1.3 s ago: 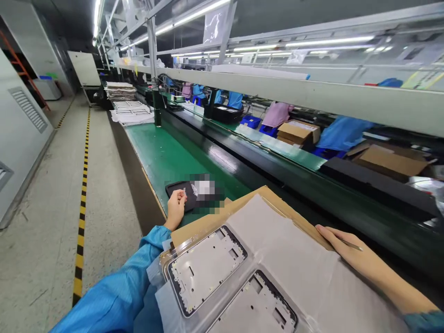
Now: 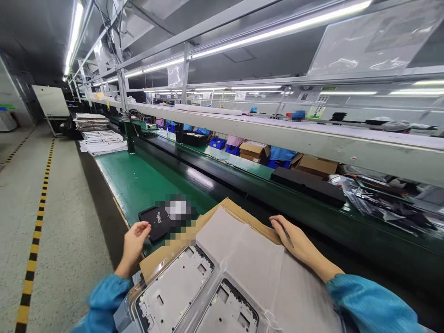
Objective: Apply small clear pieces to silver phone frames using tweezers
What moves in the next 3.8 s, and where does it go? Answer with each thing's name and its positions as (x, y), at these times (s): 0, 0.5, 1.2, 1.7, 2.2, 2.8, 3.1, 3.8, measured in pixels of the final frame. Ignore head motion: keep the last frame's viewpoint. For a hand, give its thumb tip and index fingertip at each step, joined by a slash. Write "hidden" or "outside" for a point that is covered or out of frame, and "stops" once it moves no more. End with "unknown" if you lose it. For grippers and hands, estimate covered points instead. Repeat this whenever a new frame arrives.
metal tweezers: (287, 235) (275, 255) (237, 322) (236, 328) (231, 327) (246, 320) (254, 296) (252, 287)
silver phone frame: (173, 289) (173, 289) (173, 289) (173, 289) (173, 289) (173, 289) (182, 280) (183, 259)
small clear piece: (148, 226) (162, 273) (189, 294) (186, 296) (185, 298) (186, 297) (201, 277) (207, 265)
left hand: (154, 222)/(147, 224) (164, 271)/(153, 262) (190, 292)/(180, 282) (187, 292)/(172, 271) (188, 295)/(171, 270) (179, 289)/(176, 269) (178, 299)/(181, 269) (170, 288)/(182, 256)

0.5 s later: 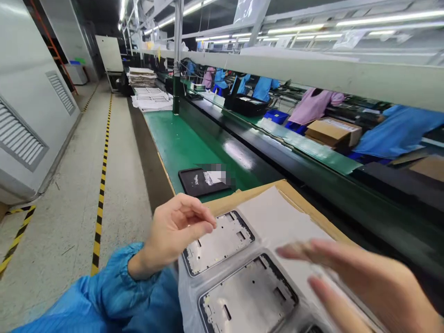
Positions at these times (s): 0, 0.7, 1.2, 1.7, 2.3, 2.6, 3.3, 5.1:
metal tweezers: (352, 261) (297, 304) (290, 306) (287, 304) (322, 313) (335, 296) (335, 286) outside
silver phone frame: (216, 242) (216, 242) (216, 242) (216, 242) (216, 242) (226, 238) (229, 222) (324, 253)
small clear piece: (214, 227) (239, 255) (235, 255) (232, 256) (236, 256) (252, 245) (261, 237) hidden
left hand: (215, 225)/(206, 213) (239, 253)/(230, 240) (236, 252)/(221, 228) (237, 254)/(220, 227) (224, 245)/(224, 227) (218, 251)/(223, 228) (211, 240)/(226, 219) (317, 244)/(347, 228)

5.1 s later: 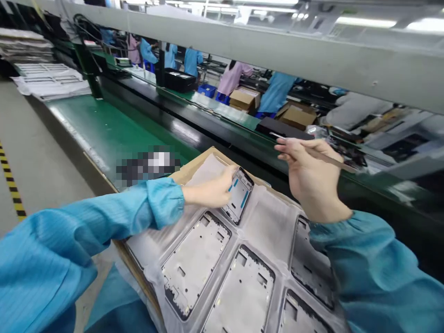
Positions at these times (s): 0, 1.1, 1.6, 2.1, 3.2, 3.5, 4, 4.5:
metal tweezers: (316, 154) (276, 184) (273, 184) (276, 186) (280, 182) stops
silver phone frame: (196, 263) (196, 263) (196, 263) (196, 263) (196, 263) (199, 265) (201, 252) (202, 262)
left hand: (232, 191)/(247, 171) (236, 186)/(240, 177) (236, 187)/(243, 179) (236, 187)/(243, 179) (230, 202)/(241, 201) (218, 282)/(227, 266) (206, 274)/(218, 253) (193, 239)/(215, 234)
right hand: (286, 142)/(294, 148) (248, 177)/(254, 181) (247, 177)/(253, 182) (249, 178)/(254, 183) (259, 171)/(264, 176) (258, 170)/(265, 175) (259, 171)/(266, 176) (260, 173)/(264, 175)

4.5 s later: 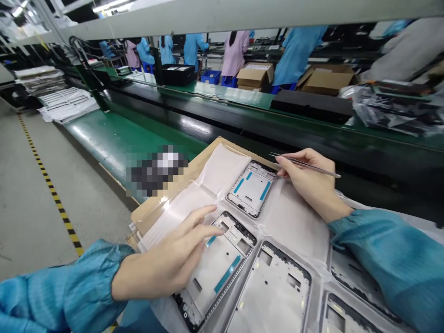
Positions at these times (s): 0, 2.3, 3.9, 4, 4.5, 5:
metal tweezers: (307, 166) hidden (280, 216) (283, 218) (276, 219) (279, 240)
small clear piece: hidden (168, 248) (228, 190) (225, 190) (221, 198) (228, 219)
left hand: (200, 243)/(225, 236) (163, 243)/(169, 228) (216, 306)/(225, 264) (218, 309)/(221, 258) (217, 263)/(216, 228) (220, 242)/(223, 219)

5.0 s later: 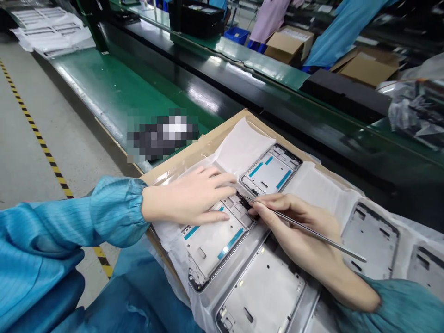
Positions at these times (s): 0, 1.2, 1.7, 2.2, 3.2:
metal tweezers: (305, 228) (300, 229) (318, 228) (316, 231) (310, 237)
left hand: (230, 219)/(234, 197) (226, 214)/(235, 198) (224, 211)/(234, 198) (226, 209)/(231, 197) (223, 203)/(233, 195)
right hand: (255, 202)/(258, 213) (253, 202)/(255, 210) (267, 195)/(272, 204) unknown

